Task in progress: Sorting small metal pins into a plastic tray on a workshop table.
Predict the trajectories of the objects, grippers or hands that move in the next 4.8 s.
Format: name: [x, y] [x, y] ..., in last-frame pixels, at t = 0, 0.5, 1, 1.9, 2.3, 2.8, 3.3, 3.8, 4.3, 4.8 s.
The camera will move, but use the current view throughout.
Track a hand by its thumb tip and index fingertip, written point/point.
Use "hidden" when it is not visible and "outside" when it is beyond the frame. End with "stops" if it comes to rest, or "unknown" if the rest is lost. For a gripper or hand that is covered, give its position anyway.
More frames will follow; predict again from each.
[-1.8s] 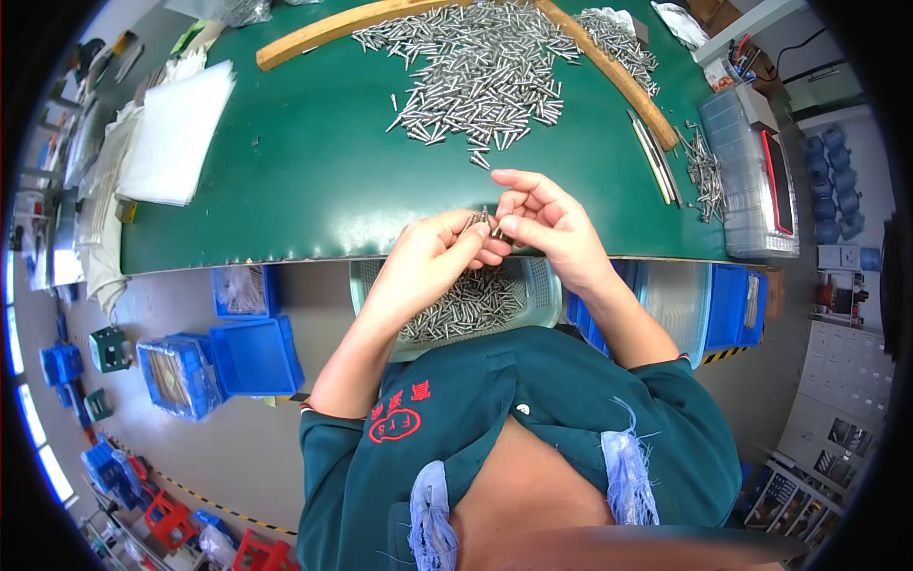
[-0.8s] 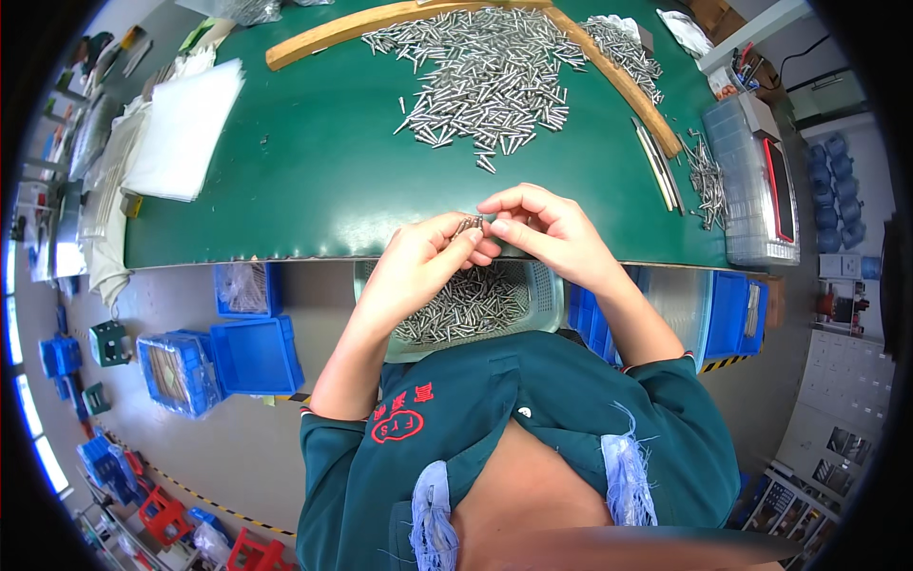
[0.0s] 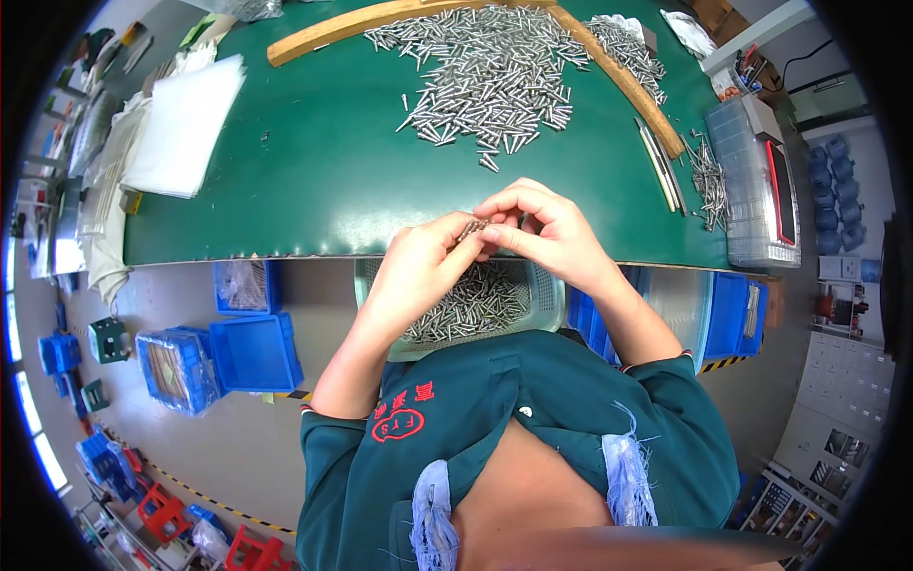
bunch of small metal pins: [474, 228] [525, 217] hidden hidden hidden hidden hidden hidden hidden hidden
bunch of small metal pins: hidden hidden hidden [481, 208] [517, 181] [497, 203] [491, 208] [506, 257] stops
left hand: [480, 237]/[481, 236] [476, 254]/[482, 238] [484, 181]/[484, 160] [440, 157]/[435, 145] [452, 156]/[455, 141] [469, 209]/[479, 195] [468, 216]/[469, 207] [490, 256]/[515, 269] [504, 268]/[520, 273] [497, 262]/[518, 268]
right hand: [487, 233]/[482, 218] [523, 197]/[508, 206] [513, 199]/[511, 187] [477, 221]/[479, 198] [513, 190]/[517, 177] [499, 217]/[499, 194] [490, 222]/[494, 195] [511, 265]/[506, 245] [518, 272]/[499, 235] [515, 273]/[499, 212]

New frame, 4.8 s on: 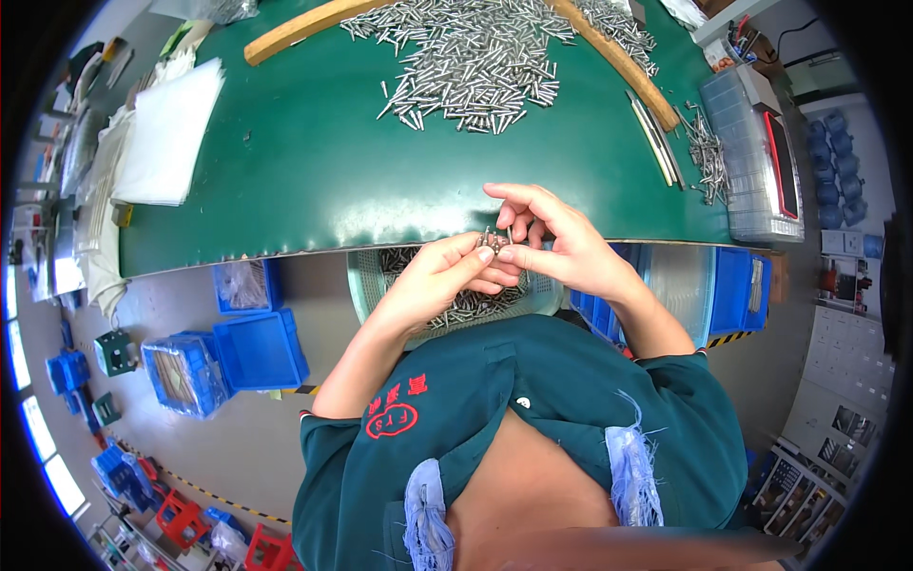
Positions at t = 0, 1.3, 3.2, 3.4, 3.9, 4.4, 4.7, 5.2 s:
bunch of small metal pins: [495, 241] [478, 207] [466, 212] [468, 215] [464, 220] [462, 225] [470, 221] [470, 275]
left hand: [489, 246]/[511, 251] [472, 211]/[490, 209] [464, 217]/[475, 210] [465, 218]/[477, 210] [467, 227]/[480, 219] [472, 233]/[487, 223] [473, 238]/[482, 222] [394, 194]/[399, 178]
right hand: [507, 257]/[486, 194] [494, 222]/[477, 159] [479, 212]/[466, 201] [480, 213]/[468, 204] [479, 219]/[465, 210] [473, 227]/[465, 215] [476, 205]/[469, 211] [476, 265]/[469, 264]

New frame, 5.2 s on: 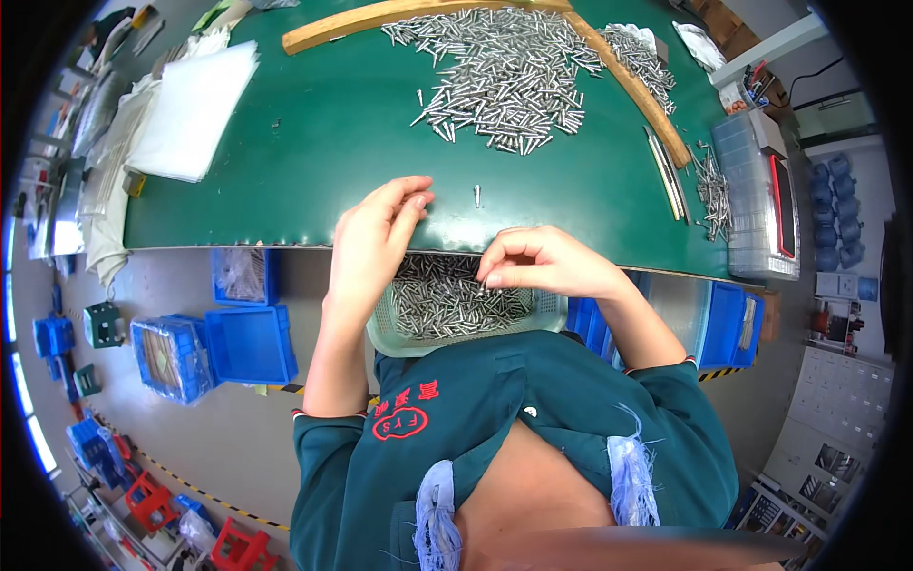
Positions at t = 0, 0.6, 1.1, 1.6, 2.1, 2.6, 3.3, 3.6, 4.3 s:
bunch of small metal pins: hidden hidden hidden [511, 195] [480, 168] [488, 176] [500, 258] [496, 259] [498, 266]
single metal pin: [478, 196] [489, 182] [494, 186] [492, 190] hidden hidden hidden hidden hidden
left hand: [419, 200]/[424, 185] [450, 221]/[468, 203] [336, 129]/[331, 108] [430, 139]/[435, 126] [454, 182]/[451, 165] [466, 186]/[465, 174] [484, 260]/[504, 267] [493, 263]/[509, 272] [495, 273]/[503, 280]
right hand: [492, 277]/[484, 276] [503, 194]/[504, 183] [501, 200]/[507, 192] [495, 203]/[507, 196] [477, 187]/[482, 160] [495, 189]/[488, 151] [505, 266]/[498, 247] [511, 270]/[493, 247] [515, 272]/[495, 232]

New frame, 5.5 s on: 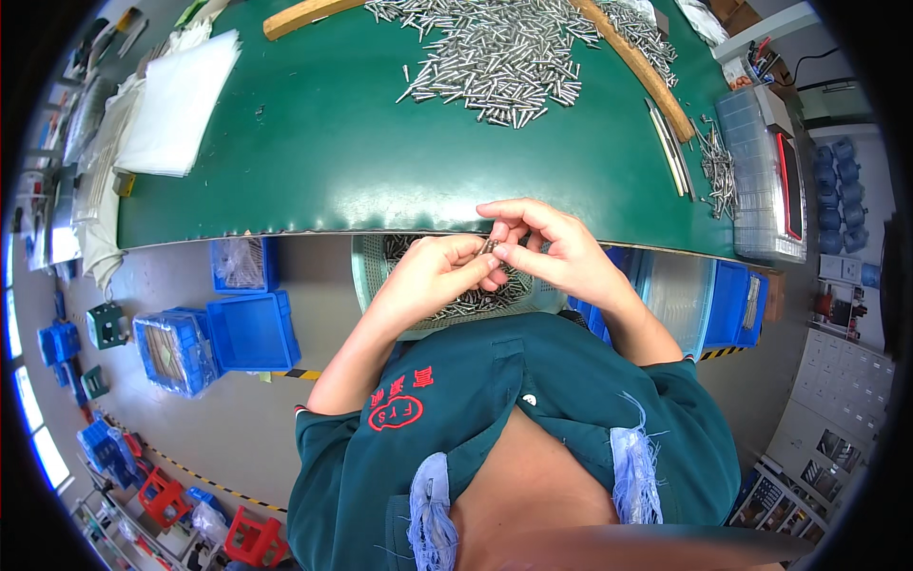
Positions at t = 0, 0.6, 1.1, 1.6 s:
bunch of small metal pins: [489, 247] [519, 230] hidden hidden
left hand: [492, 259]/[498, 264] [446, 240]/[453, 245] [322, 261]/[313, 243] [366, 292]/[334, 255]
right hand: [501, 250]/[482, 215] [517, 218]/[502, 216] [549, 305]/[550, 310] [540, 217]/[550, 200]

